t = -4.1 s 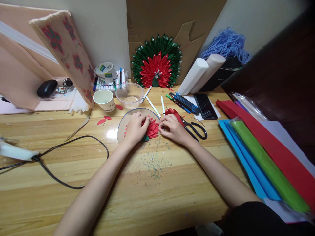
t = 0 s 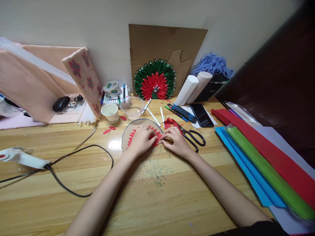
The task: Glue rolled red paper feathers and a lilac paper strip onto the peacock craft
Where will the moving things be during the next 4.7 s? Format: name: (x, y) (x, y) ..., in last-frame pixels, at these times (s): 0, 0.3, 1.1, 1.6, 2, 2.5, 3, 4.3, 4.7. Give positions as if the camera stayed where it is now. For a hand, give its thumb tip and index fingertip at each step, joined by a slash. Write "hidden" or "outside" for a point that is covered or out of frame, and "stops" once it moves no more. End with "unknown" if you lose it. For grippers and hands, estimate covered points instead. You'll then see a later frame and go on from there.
cut red paper sheet: (172, 123) (172, 123) (172, 123) (175, 122) (194, 143) (182, 129) (182, 129) (184, 135) (184, 135)
small red paper feather: (112, 128) (112, 128) (112, 128) (112, 128) (112, 128) (112, 128) (112, 128) (120, 121) (157, 150)
left hand: (157, 137)/(155, 138) (146, 120)/(147, 130) (118, 125)/(119, 134) (138, 123)/(140, 132) (192, 150)/(187, 139) (111, 132)/(112, 131) (106, 134)/(103, 135) (119, 126)/(120, 129) (158, 149)/(156, 153)
right hand: (163, 141)/(161, 140) (168, 134)/(166, 135) (168, 136)/(164, 137) (185, 127)/(184, 126) (199, 128)/(195, 127) (187, 125)/(188, 113) (170, 140)/(167, 129) (162, 146)/(159, 141) (158, 151)/(157, 147)

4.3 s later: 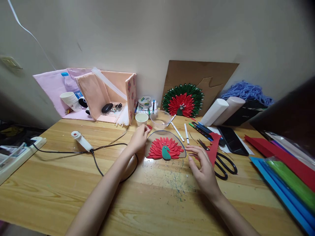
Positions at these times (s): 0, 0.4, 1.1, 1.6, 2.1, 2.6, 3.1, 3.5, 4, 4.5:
small red paper feather: (149, 127) (181, 160) (183, 162) (184, 163) (181, 167) stops
left hand: (150, 130)/(149, 133) (183, 158)/(181, 161) (182, 160)/(180, 162) (184, 165)/(185, 166) (182, 166)/(182, 169) (182, 166)/(182, 169) (182, 163)/(181, 169) (181, 164)/(181, 169) stops
right hand: (189, 156)/(186, 150) (184, 159)/(182, 156) (187, 159)/(186, 159) (186, 163)/(183, 161) (186, 166)/(182, 166) (186, 167)/(182, 167) (187, 169)/(180, 167) (186, 163)/(184, 164) stops

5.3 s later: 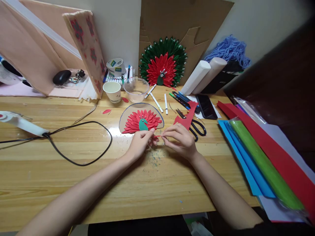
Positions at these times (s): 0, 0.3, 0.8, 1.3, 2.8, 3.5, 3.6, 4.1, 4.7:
small red paper feather: (156, 138) (159, 138) (160, 136) (161, 135) (160, 134) (162, 131) (160, 134) stops
left hand: (156, 129)/(156, 143) (161, 134)/(159, 142) (161, 134)/(162, 139) (161, 136)/(162, 138) (159, 136)/(159, 139) (157, 137)/(157, 138) (159, 139)/(158, 138) (159, 140)/(158, 134) (159, 137)/(162, 137)
right hand: (164, 138)/(161, 137) (162, 141)/(159, 141) (162, 139)/(161, 137) (162, 137)/(163, 138) (161, 135)/(163, 136) (165, 132)/(166, 133) (162, 134)/(164, 135) (161, 136)/(162, 137) (165, 136)/(163, 130)

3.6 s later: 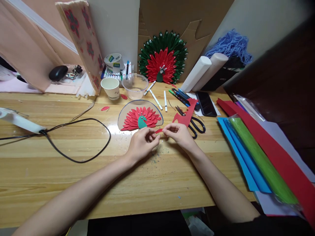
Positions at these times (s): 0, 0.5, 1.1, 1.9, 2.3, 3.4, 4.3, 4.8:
right hand: (161, 131)/(163, 132) (160, 133)/(161, 134) (164, 133)/(162, 128) (162, 135)/(158, 134) (161, 137)/(158, 136) (165, 134)/(162, 135) (160, 133)/(160, 133) (161, 133)/(162, 136)

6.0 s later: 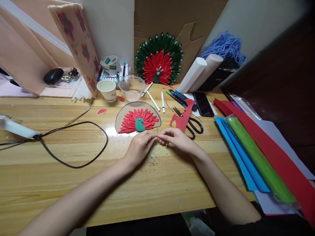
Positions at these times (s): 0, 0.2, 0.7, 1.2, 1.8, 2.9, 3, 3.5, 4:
left hand: (157, 139)/(160, 138) (156, 138)/(158, 137) (156, 138)/(158, 138) (154, 140)/(154, 141) (156, 139)/(158, 139) (154, 135)/(156, 136) (153, 133)/(153, 136) (153, 132)/(152, 135) (154, 135)/(151, 137)
right hand: (158, 136)/(160, 140) (159, 136)/(159, 136) (160, 137)/(158, 137) (160, 139)/(159, 138) (161, 138)/(160, 138) (160, 135)/(159, 136) (161, 134)/(159, 135) (158, 135)/(156, 135) (156, 137)/(155, 137)

